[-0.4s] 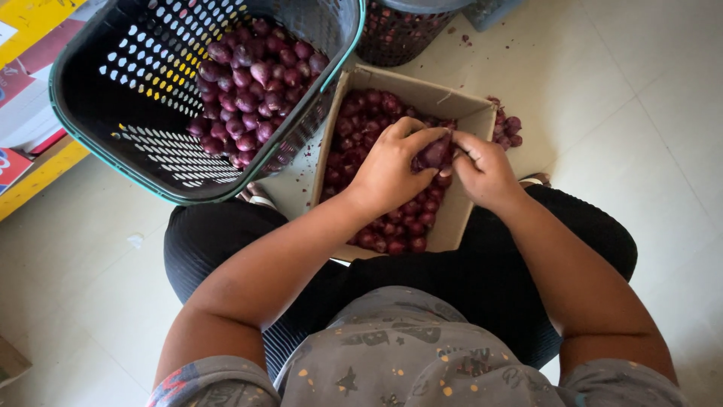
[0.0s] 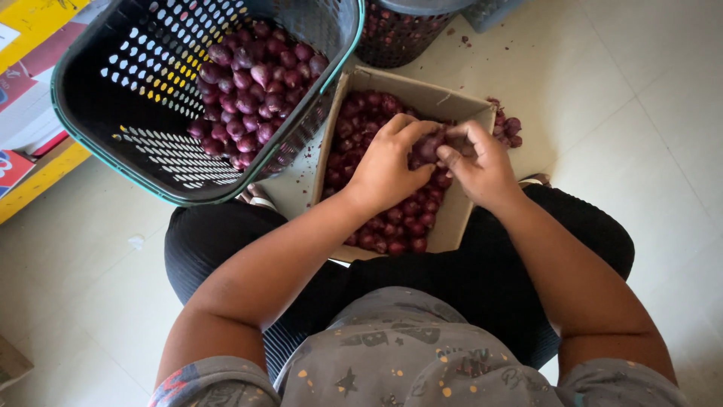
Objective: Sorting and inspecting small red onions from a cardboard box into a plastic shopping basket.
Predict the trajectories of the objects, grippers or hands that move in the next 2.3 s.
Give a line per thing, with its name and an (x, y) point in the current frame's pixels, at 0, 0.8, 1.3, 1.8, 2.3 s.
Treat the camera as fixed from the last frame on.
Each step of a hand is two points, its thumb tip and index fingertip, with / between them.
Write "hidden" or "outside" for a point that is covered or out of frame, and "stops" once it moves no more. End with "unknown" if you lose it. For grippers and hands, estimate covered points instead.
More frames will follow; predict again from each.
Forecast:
small red onion: (429, 148) (442, 138) (413, 122) (275, 77) hidden
left hand: (429, 169)/(437, 125) (430, 165)/(441, 123) (415, 133)/(411, 103) (296, 74)/(274, 57) (340, 99)/(340, 87)
right hand: (443, 149)/(446, 142) (458, 128)/(462, 125) (443, 134)/(436, 122) (448, 133)/(445, 123) (431, 162)/(436, 147)

